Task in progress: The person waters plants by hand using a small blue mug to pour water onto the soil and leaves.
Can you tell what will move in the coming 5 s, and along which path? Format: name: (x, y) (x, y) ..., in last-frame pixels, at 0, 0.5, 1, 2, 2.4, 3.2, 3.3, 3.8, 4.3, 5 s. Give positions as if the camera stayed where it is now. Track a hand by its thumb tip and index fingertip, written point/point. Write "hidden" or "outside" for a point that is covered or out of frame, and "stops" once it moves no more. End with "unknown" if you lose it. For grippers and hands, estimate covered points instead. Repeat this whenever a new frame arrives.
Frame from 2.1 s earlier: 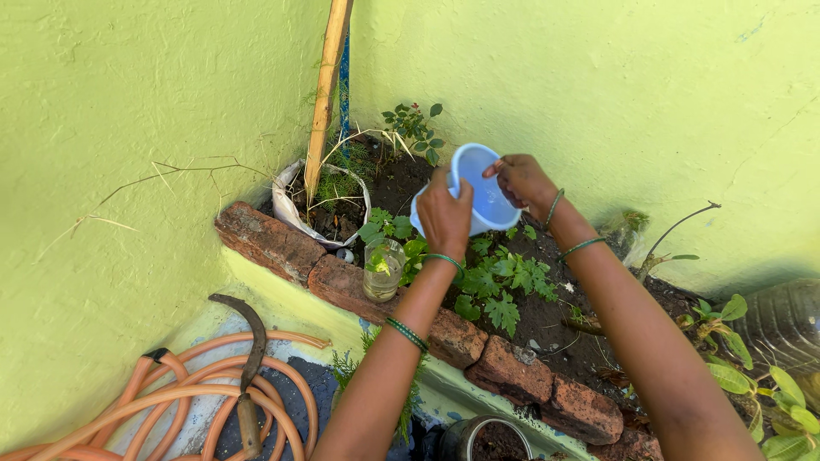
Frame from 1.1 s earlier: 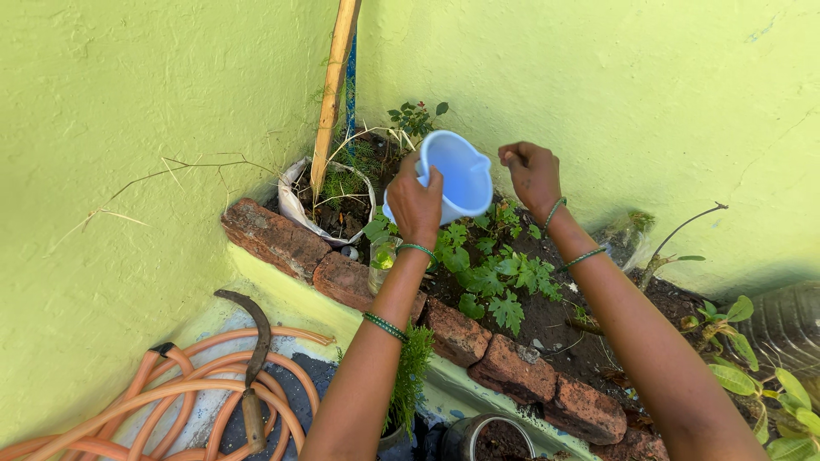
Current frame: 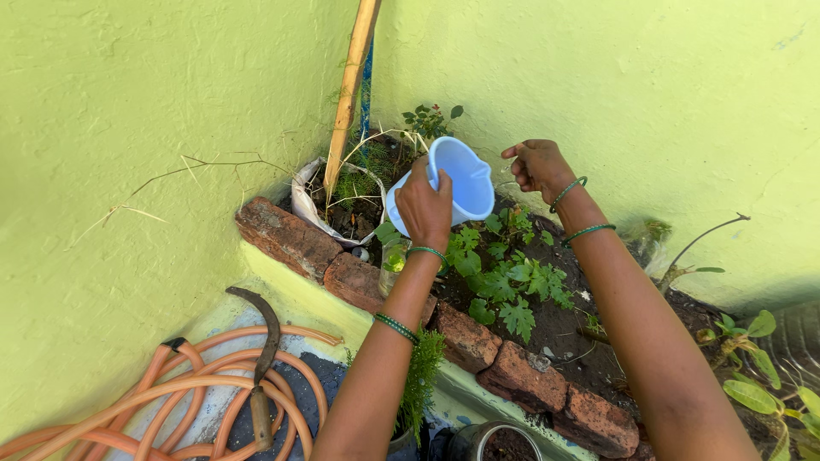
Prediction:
light blue plastic mug: (448, 184) (442, 179) (496, 201) (423, 168) (426, 163) (512, 208) (498, 199) (474, 193) (477, 200) (486, 200)
left hand: (440, 172)/(429, 161) (430, 166)/(416, 157) (491, 181)/(486, 169) (411, 160)/(396, 150) (416, 158)/(400, 147) (510, 184)/(503, 174) (493, 178)/(484, 168) (461, 174)/(451, 166) (469, 180)/(459, 169) (481, 180)/(472, 174)
right hand: (518, 149)/(506, 159) (518, 154)/(509, 158) (483, 197)/(483, 195) (477, 192)/(462, 188) (488, 175)/(471, 173) (491, 202)/(485, 198) (493, 193)/(484, 192) (542, 152)/(545, 148) (508, 170)/(499, 177) (511, 178)/(505, 183)

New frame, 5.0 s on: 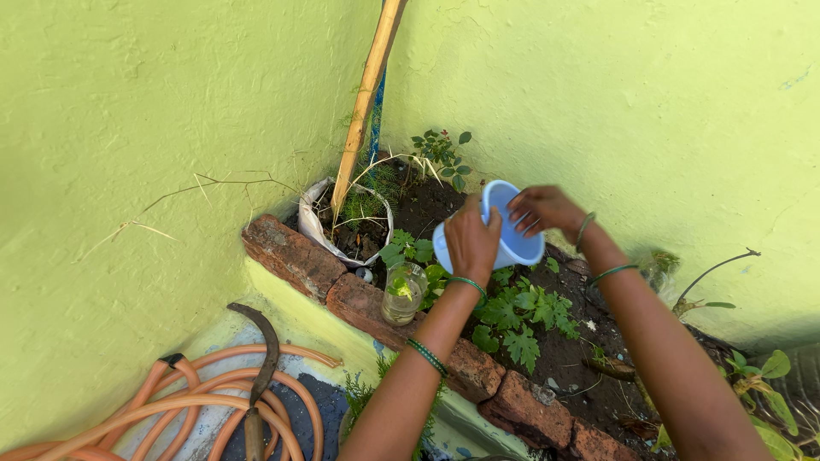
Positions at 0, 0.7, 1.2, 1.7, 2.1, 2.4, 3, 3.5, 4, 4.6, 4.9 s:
light blue plastic mug: (497, 228) (487, 219) (490, 237) (506, 229) (496, 217) (486, 214) (486, 215) (526, 226) (499, 224) (502, 225) (509, 230)
left hand: (493, 207)/(484, 201) (481, 200)/(469, 192) (499, 213)/(492, 208) (509, 209)/(498, 201) (486, 200)/(475, 194) (477, 199)/(465, 190) (480, 199)/(469, 188) (530, 208)/(523, 194) (496, 206)/(486, 202) (496, 204)/(485, 199) (504, 209)/(489, 203)
right hand: (522, 205)/(516, 210) (553, 184)/(552, 185) (497, 216)/(491, 219) (515, 206)/(515, 220) (529, 176)/(527, 191) (551, 183)/(544, 187) (563, 170)/(555, 174) (509, 225)/(504, 216) (543, 188)/(536, 200) (571, 192)/(578, 177) (535, 206)/(534, 191)

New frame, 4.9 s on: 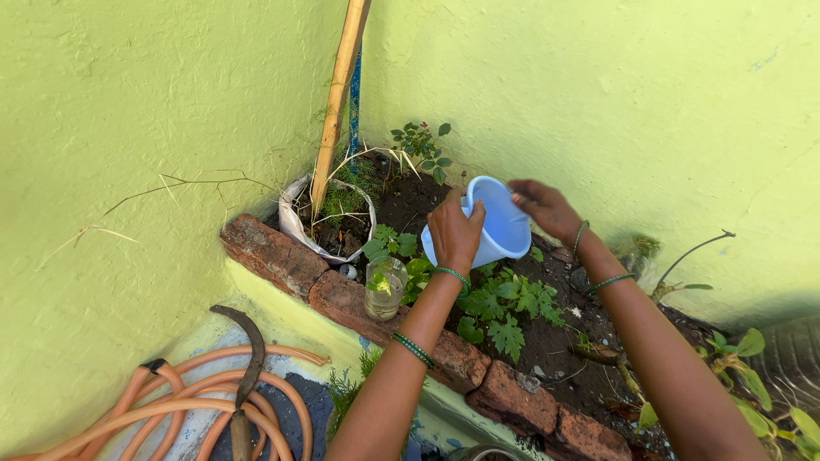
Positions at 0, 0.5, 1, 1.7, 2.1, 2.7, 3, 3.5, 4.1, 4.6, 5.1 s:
light blue plastic mug: (486, 223) (504, 232) (525, 234) (512, 230) (521, 228) (513, 216) (504, 220) (537, 259) (484, 227) (488, 220) (496, 213)
left hand: (480, 201)/(465, 196) (501, 211)/(482, 197) (487, 228)/(455, 210) (513, 201)/(500, 188) (524, 204)/(512, 200) (498, 240)/(455, 214) (487, 244)/(445, 218) (512, 285)/(479, 242) (474, 253)/(430, 233) (471, 238)/(427, 222) (496, 214)/(446, 200)
right hand: (512, 197)/(512, 182) (492, 272)/(493, 258) (497, 259)/(508, 248) (495, 274)/(494, 237) (545, 223)/(568, 216) (549, 229)/(546, 231) (554, 217)/(549, 217) (492, 262)/(491, 258) (571, 228)/(577, 207) (492, 272)/(480, 242) (506, 261)/(490, 248)

